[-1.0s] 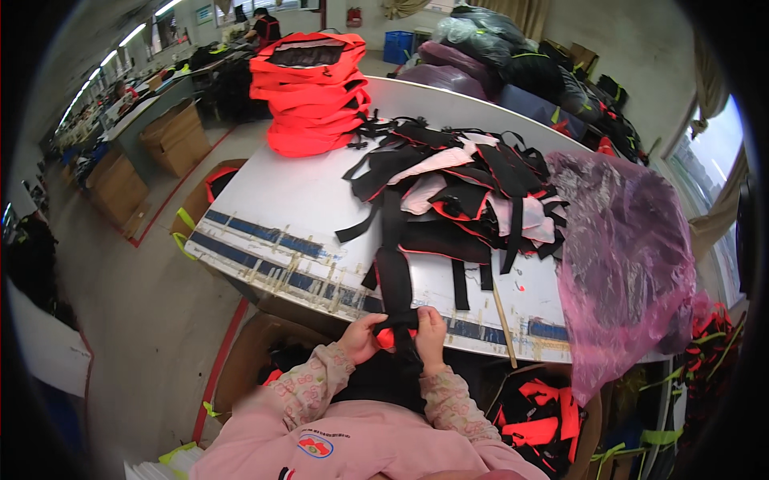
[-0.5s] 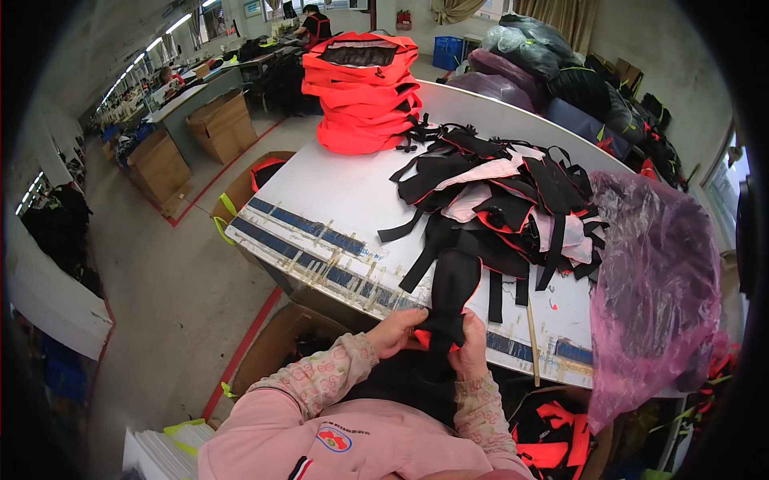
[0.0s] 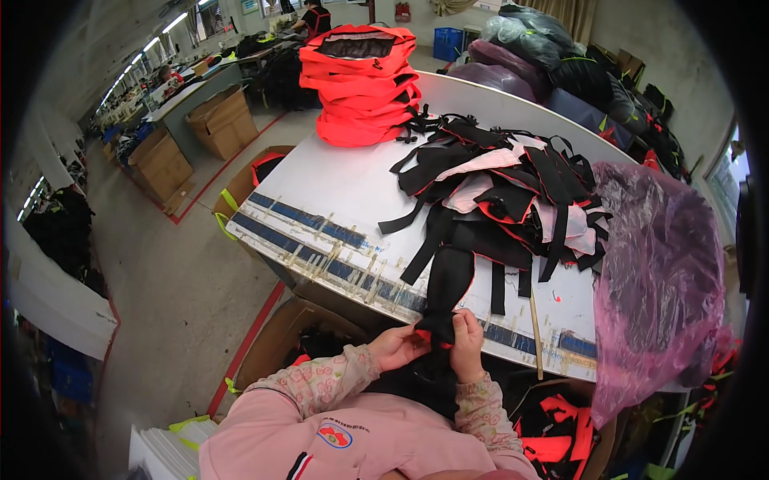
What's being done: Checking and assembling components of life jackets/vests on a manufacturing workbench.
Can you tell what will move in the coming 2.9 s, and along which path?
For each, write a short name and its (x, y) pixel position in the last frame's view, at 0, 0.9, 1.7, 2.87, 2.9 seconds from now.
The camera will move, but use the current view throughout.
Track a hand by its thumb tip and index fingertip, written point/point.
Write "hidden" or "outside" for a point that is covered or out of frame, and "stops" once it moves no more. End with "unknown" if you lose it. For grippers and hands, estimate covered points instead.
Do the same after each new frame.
black and orange padded strap piece: (443, 300) (443, 300) (433, 287) (412, 289) (410, 287)
left hand: (415, 324)/(430, 324) (407, 294)/(426, 295) (410, 278)/(401, 265) (412, 290)/(413, 297) (410, 287)/(410, 294)
right hand: (456, 316)/(449, 321) (479, 294)/(457, 285) (425, 321)/(435, 306) (401, 322)/(423, 305) (399, 321)/(421, 304)

